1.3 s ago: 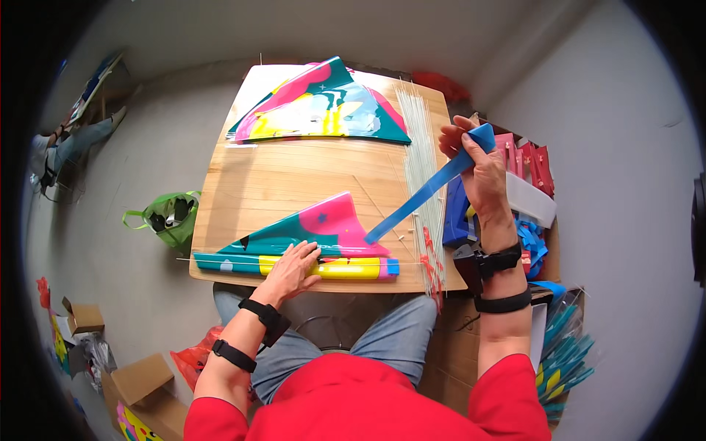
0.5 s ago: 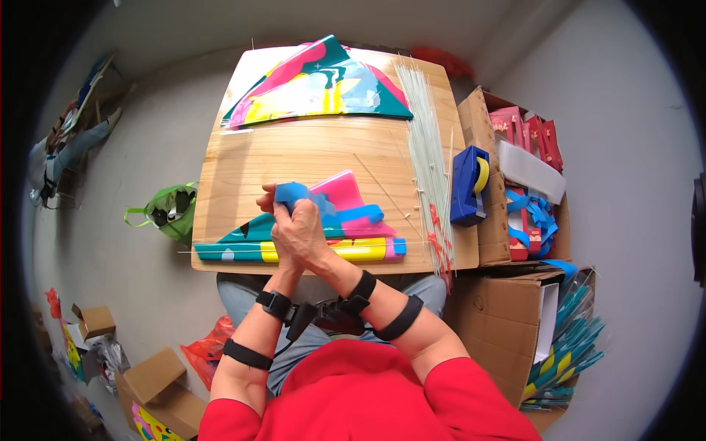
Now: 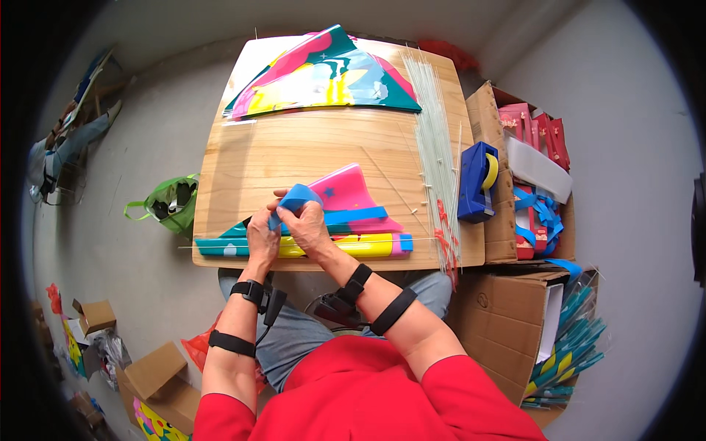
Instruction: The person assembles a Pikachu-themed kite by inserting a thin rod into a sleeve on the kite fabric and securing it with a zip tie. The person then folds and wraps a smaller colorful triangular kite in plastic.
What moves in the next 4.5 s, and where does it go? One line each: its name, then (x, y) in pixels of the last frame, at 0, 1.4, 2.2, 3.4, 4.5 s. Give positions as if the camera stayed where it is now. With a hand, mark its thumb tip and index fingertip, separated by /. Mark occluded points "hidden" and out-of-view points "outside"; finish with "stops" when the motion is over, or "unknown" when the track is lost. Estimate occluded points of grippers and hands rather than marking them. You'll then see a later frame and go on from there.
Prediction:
colorful triangular kite: (329, 224) (298, 221) (315, 224) (310, 217) (312, 218)
blue ribbon kite tail: (320, 209) (303, 227) (328, 226) (321, 222) (321, 223)
left hand: (278, 218)/(279, 209) (282, 216)/(284, 208) (280, 218)/(283, 207) (275, 225)/(281, 204) (274, 225)/(264, 200)
right hand: (279, 205)/(277, 194) (319, 237)/(316, 230) (385, 225)/(387, 219) (371, 206)/(370, 202) (372, 224)/(364, 202)

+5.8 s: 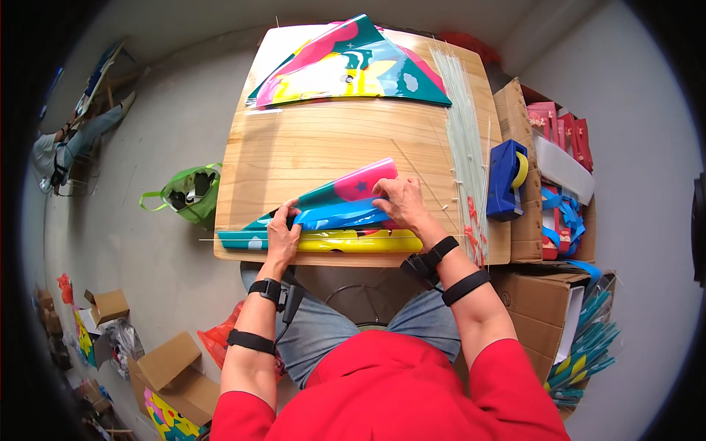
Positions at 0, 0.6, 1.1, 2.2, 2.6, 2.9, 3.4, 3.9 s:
left hand: (300, 220)/(296, 199) (298, 222)/(297, 199) (295, 222)/(296, 199) (290, 220)/(297, 199) (293, 221)/(296, 199) (293, 225)/(302, 203) (316, 238)/(322, 216) (318, 240)/(323, 223)
right hand: (375, 205)/(377, 193) (388, 204)/(387, 197) (387, 208)/(388, 198) (391, 203)/(390, 191) (395, 212)/(391, 200) (385, 220)/(385, 202) (370, 238)/(382, 209) (382, 238)/(384, 214)

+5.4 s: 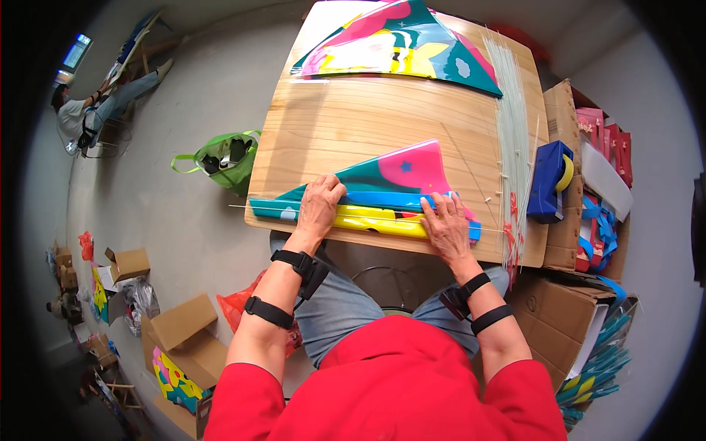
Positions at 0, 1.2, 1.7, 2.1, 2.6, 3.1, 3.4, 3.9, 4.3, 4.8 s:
colorful triangular kite: (375, 197) (375, 195) (378, 189) (378, 187) (381, 188) (382, 175) (384, 172) (382, 168) (375, 171) (356, 182)
left hand: (336, 197)/(342, 190) (323, 219)/(350, 197) (328, 195)/(339, 174) (331, 185)/(339, 172) (350, 208)/(361, 187) (345, 173)/(353, 167) (347, 168)/(359, 154) (377, 194)/(391, 177) (378, 195)/(391, 177) (390, 196)/(385, 196)
right hand: (423, 221)/(425, 200) (431, 234)/(426, 209) (434, 205)/(435, 195) (434, 195)/(436, 187) (424, 207)/(427, 195) (428, 185)/(429, 170) (425, 179)/(427, 164) (425, 158)/(426, 136) (424, 192)/(422, 174) (402, 219)/(401, 203)

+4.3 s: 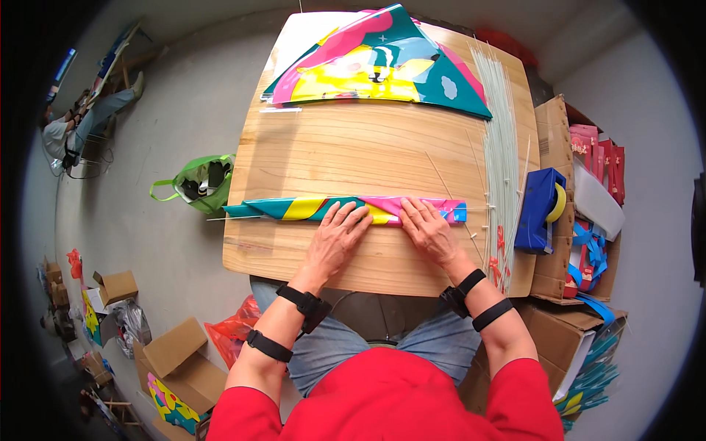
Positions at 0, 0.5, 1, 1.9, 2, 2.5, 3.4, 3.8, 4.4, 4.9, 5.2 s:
colorful triangular kite: (353, 208) (332, 225) (353, 232) (373, 229) (376, 226) (377, 216) (436, 266) (447, 317) (419, 327) stops
clear plastic sleeve: (269, 163) (269, 163) (269, 163) (269, 163) (269, 163) (269, 163) (269, 163) (310, 164) stops
left hand: (356, 235)/(370, 217) (369, 237)/(364, 235) (389, 283)/(382, 265) (395, 310)/(395, 287) (395, 313)/(393, 289) (394, 311)/(390, 293) (351, 266)/(346, 250) (332, 236)/(322, 219) (322, 222)/(312, 212) (324, 222)/(315, 211) (324, 217)/(318, 219)
right hand: (405, 228)/(403, 210) (382, 264)/(380, 248) (386, 272)/(381, 266) (383, 242)/(379, 233) (385, 240)/(381, 231) (387, 237)/(384, 224) (460, 311)/(457, 299) (471, 358)/(467, 349) (449, 363)/(445, 353) stops

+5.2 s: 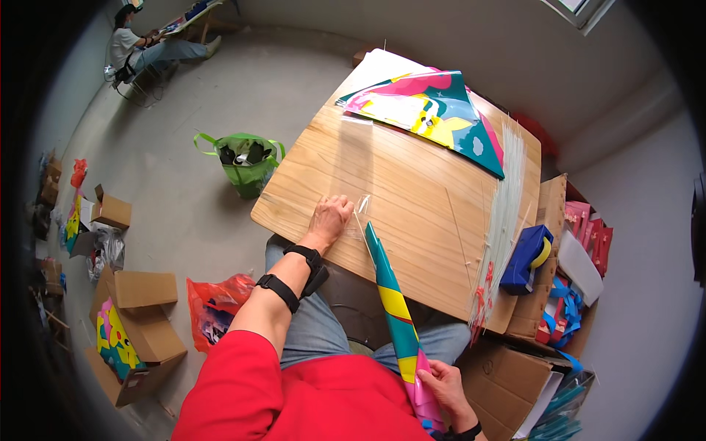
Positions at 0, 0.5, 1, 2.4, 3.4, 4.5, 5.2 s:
colorful triangular kite: (402, 329) (403, 332) (415, 339) (425, 348) (412, 330) (395, 276) (391, 280)
clear plastic sleeve: (354, 169) (366, 172) (384, 172) (390, 185) (389, 180) (393, 228) (390, 235)
left hand: (351, 212)/(346, 212) (366, 216)/(363, 217) (384, 226)/(381, 224) (391, 238)/(387, 237) (393, 236)/(389, 236) (403, 293)/(404, 291) (399, 290)/(399, 284)
right hand: (420, 372)/(417, 364) (421, 374)/(416, 366) (429, 383)/(430, 373) (440, 400)/(443, 391) (426, 365)/(422, 358) (402, 305)/(415, 299) (418, 413)/(422, 398)

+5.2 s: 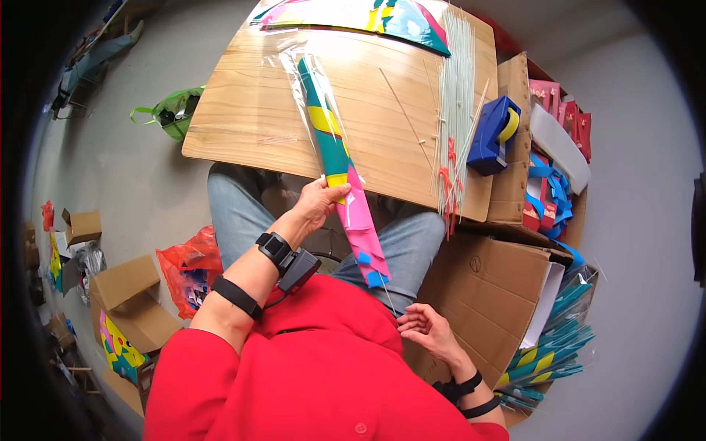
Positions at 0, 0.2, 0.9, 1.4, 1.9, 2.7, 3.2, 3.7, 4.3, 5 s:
colorful triangular kite: (339, 176) (339, 178) (321, 152) (333, 157) (328, 148) (329, 155) (329, 147) (348, 154) (340, 168) (333, 155)
clear plastic sleeve: (317, 119) (317, 118) (306, 102) (315, 98) (310, 104) (315, 109) (314, 105) (329, 104) (322, 121) (319, 110)
left hand: (349, 185)/(349, 179) (349, 182)/(349, 177) (333, 179)/(336, 176) (333, 161)/(341, 173) (339, 184)/(342, 183) (345, 185)/(346, 187) (309, 141)/(323, 149) (359, 183)/(361, 178) (357, 194)/(356, 190) (352, 182)/(352, 178)
right hand: (404, 327)/(405, 309) (394, 323)/(396, 311) (370, 291)/(371, 285) (375, 284)/(377, 287) (362, 269)/(368, 271) (345, 200)/(355, 200) (351, 203)/(351, 204) (375, 216)/(395, 210) (386, 240)/(397, 226) (384, 285)/(390, 277)

